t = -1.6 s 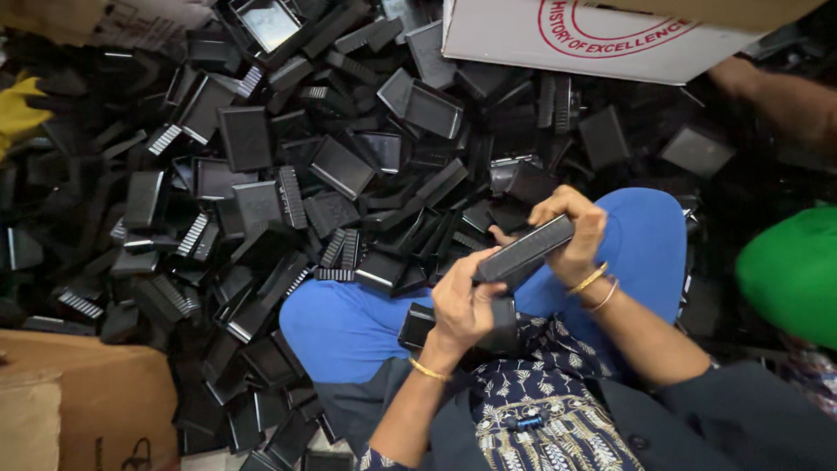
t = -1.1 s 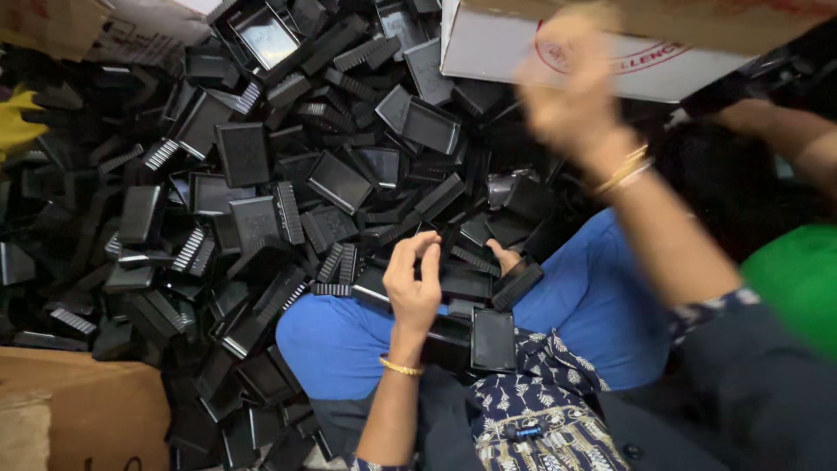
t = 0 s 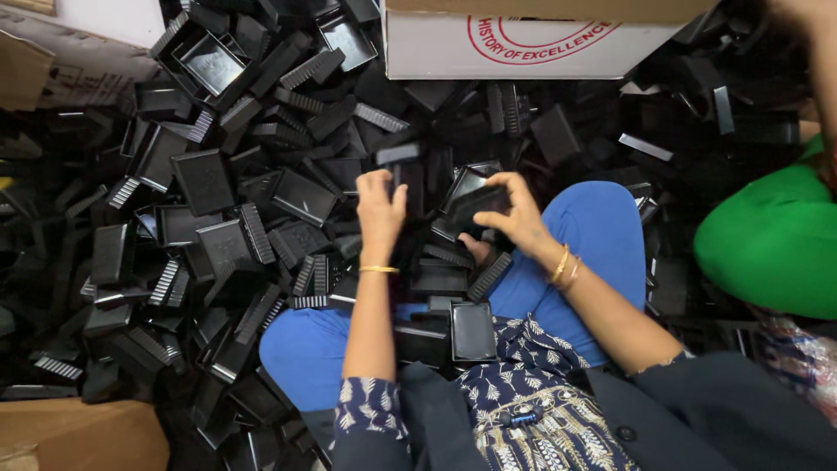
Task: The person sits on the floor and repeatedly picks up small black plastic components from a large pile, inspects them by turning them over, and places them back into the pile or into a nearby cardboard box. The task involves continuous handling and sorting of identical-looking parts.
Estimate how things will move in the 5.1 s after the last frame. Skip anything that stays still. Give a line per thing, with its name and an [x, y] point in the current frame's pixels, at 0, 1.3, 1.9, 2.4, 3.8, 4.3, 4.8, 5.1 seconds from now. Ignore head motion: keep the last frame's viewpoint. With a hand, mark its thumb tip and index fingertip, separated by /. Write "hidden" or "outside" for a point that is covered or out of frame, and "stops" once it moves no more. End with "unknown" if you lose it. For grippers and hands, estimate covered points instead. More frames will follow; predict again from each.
black ribbed plastic case half: [405, 183] [441, 229] [445, 220] [461, 221] hidden hidden hidden hidden
black plastic case half: [479, 209] [460, 216] [466, 202] [474, 212] hidden hidden hidden hidden
black plastic case half: hidden hidden hidden hidden hidden [525, 108] [518, 129] [512, 135]
left hand: [403, 189]/[388, 175] [451, 240]/[433, 209] [465, 239]/[448, 203] [482, 246]/[464, 203] [431, 176]/[432, 171] [481, 205]/[486, 171] [500, 203]/[517, 182] [478, 195]/[469, 159]
right hand: [479, 217]/[488, 182] [474, 233]/[452, 181] [475, 244]/[463, 173] [478, 244]/[472, 168] [466, 195]/[480, 172] [522, 147]/[534, 121] [535, 135]/[551, 115] [523, 142]/[543, 114]

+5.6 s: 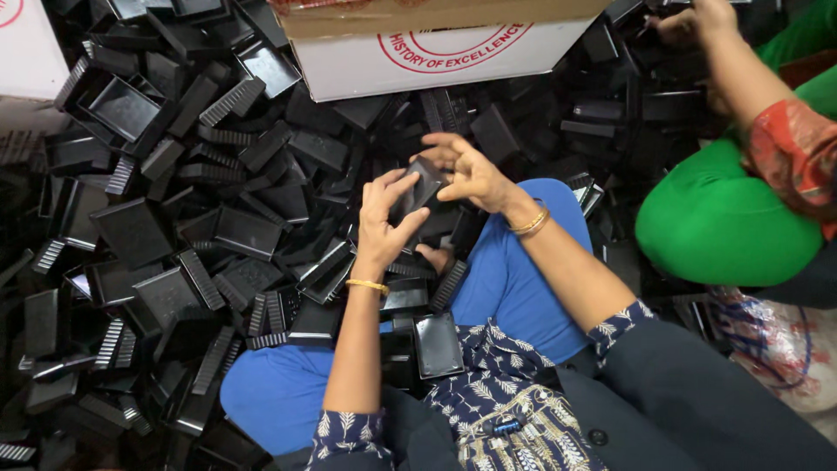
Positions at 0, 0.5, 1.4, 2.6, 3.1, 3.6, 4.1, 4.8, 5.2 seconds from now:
black plastic case half: [426, 178] [439, 163] hidden hidden hidden hidden hidden hidden hidden
black ribbed plastic case half: [412, 192] [427, 169] hidden hidden hidden hidden hidden hidden hidden
black ribbed plastic case half: hidden hidden hidden [411, 203] [394, 208] [402, 210] [406, 203] [391, 175] hidden
black plastic case half: hidden hidden hidden [426, 158] [408, 195] [413, 196] [415, 190] [397, 184] hidden
left hand: [427, 213]/[414, 175] [435, 195]/[408, 167] [395, 122]/[380, 95] [425, 217]/[387, 187] [410, 230]/[383, 195] [412, 235]/[386, 199] [417, 232]/[394, 197] [372, 204]/[357, 180] unknown
right hand: [443, 196]/[427, 139] [459, 141]/[441, 117] [440, 242]/[423, 206] [429, 163]/[424, 121] [424, 220]/[390, 153] [422, 226]/[388, 158] [430, 228]/[394, 149] [413, 177]/[405, 150] [433, 206]/[414, 182]

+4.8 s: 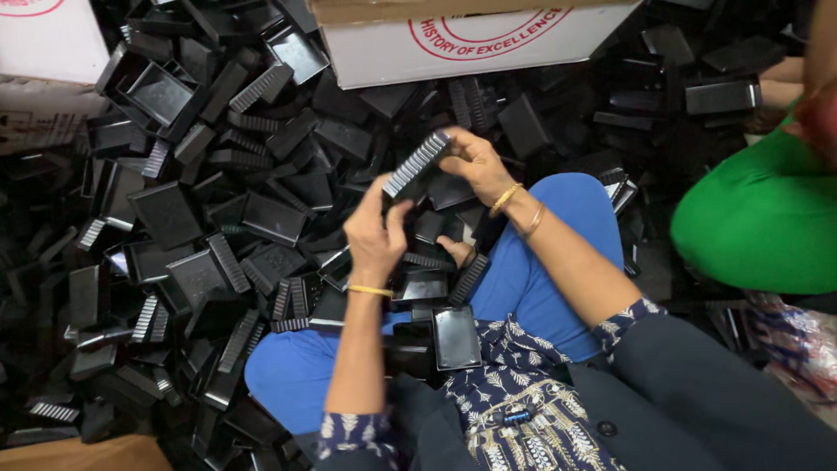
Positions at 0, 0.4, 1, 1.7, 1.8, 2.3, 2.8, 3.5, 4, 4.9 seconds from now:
black ribbed plastic case half: hidden hidden [340, 183] [414, 202] [415, 203] [413, 179] hidden hidden hidden hidden
black plastic case half: hidden hidden [446, 152] [424, 185] [425, 184] [420, 190] hidden hidden hidden hidden
black ribbed plastic case half: hidden hidden hidden hidden hidden hidden hidden [393, 248] [403, 204] [406, 204]
black plastic case half: hidden hidden hidden hidden hidden hidden hidden [415, 206] [437, 199] [423, 201]
right hand: [438, 167]/[432, 139] [456, 196]/[438, 172] [458, 182]/[450, 120] [437, 201]/[414, 146] [438, 201]/[415, 145] [427, 183]/[426, 168] [416, 250]/[416, 210] [430, 224]/[426, 186] [438, 208]/[408, 167] [427, 201]/[404, 159]

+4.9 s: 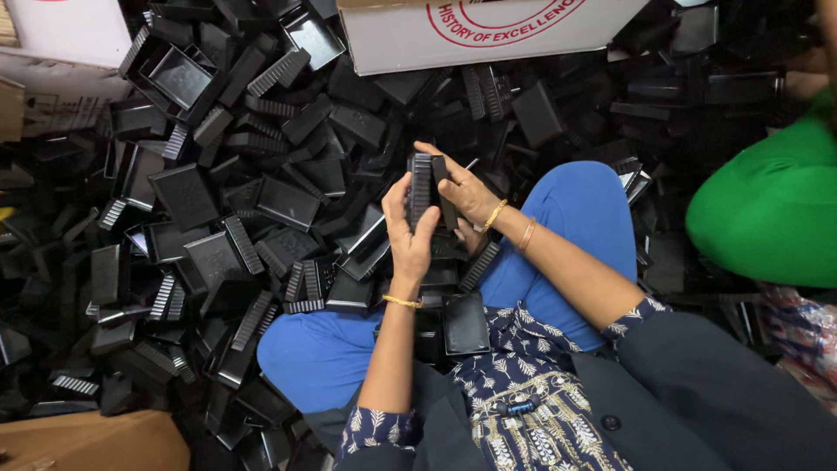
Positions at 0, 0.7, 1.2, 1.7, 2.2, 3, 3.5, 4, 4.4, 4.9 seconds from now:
black ribbed plastic case half: hidden hidden hidden hidden [365, 248] [408, 210] [406, 193] hidden hidden hidden
black plastic case half: hidden hidden hidden hidden [398, 216] [418, 196] [413, 203] hidden hidden hidden
left hand: [437, 210]/[409, 176] [403, 207]/[389, 185] unknown
right hand: [441, 186]/[418, 146] [441, 167]/[435, 149] [438, 221]/[412, 208] [441, 236]/[414, 222] [416, 236]/[389, 190] [430, 208]/[404, 173] [424, 193]/[417, 176] [428, 216]/[413, 181] [436, 208]/[431, 186] [446, 173]/[447, 113]

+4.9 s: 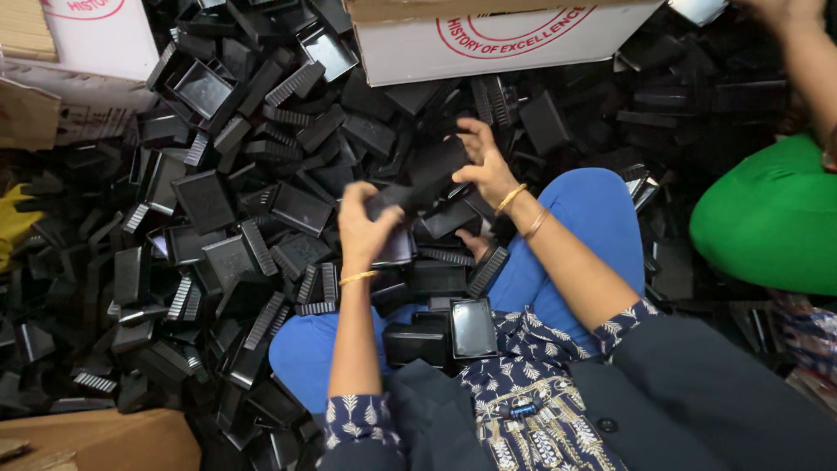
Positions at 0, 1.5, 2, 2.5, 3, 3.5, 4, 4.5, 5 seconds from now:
black ribbed plastic case half: [392, 201] [381, 93] hidden hidden hidden hidden hidden hidden hidden
black plastic case half: [438, 165] [391, 100] hidden hidden hidden hidden hidden hidden hidden
black ribbed plastic case half: hidden hidden hidden [357, 186] [416, 211] [413, 186] hidden hidden hidden
black ribbed plastic case half: hidden hidden hidden hidden hidden hidden [399, 236] [409, 228] [418, 201]
black plastic case half: hidden hidden hidden hidden hidden hidden hidden [441, 176] [431, 193]
left hand: [402, 216]/[380, 194] [361, 144]/[344, 108] [399, 250]/[412, 211] [366, 216]/[332, 193] [426, 245]/[410, 196] [401, 215]/[391, 193] [396, 55]/[385, 30] [413, 234]/[413, 198] [432, 234]/[408, 189]
right hand: [455, 179]/[456, 122] [429, 209]/[429, 181] [456, 236]/[448, 224] [445, 217]/[431, 157] [437, 210]/[418, 155] [433, 188]/[426, 169] [451, 242]/[442, 209] [436, 198]/[434, 153] [443, 197]/[429, 138]

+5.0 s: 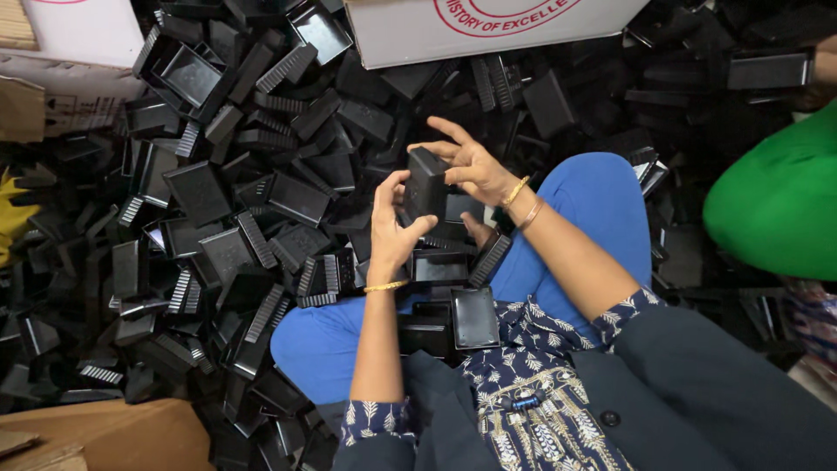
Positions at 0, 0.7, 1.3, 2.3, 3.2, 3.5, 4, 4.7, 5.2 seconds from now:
black ribbed plastic case half: hidden hidden hidden hidden [345, 241] [393, 228] [415, 208] [413, 203] [432, 198]
black plastic case half: hidden hidden hidden hidden hidden [419, 193] [424, 194] [421, 191] [439, 207]
left hand: [433, 222]/[408, 175] [436, 221]/[409, 176] [445, 226]/[411, 183] [406, 49]/[384, 37] [347, 259]/[333, 252] [370, 240]/[372, 228] [436, 221]/[391, 193] [439, 221]/[399, 187] [422, 226]/[414, 200]
right hand: [444, 183]/[429, 121] [443, 183]/[427, 124] [438, 187]/[419, 141] [452, 225]/[447, 206] [432, 220]/[429, 196] [415, 196]/[402, 180] [439, 162]/[403, 165] [438, 179]/[402, 162] [468, 140]/[448, 176]

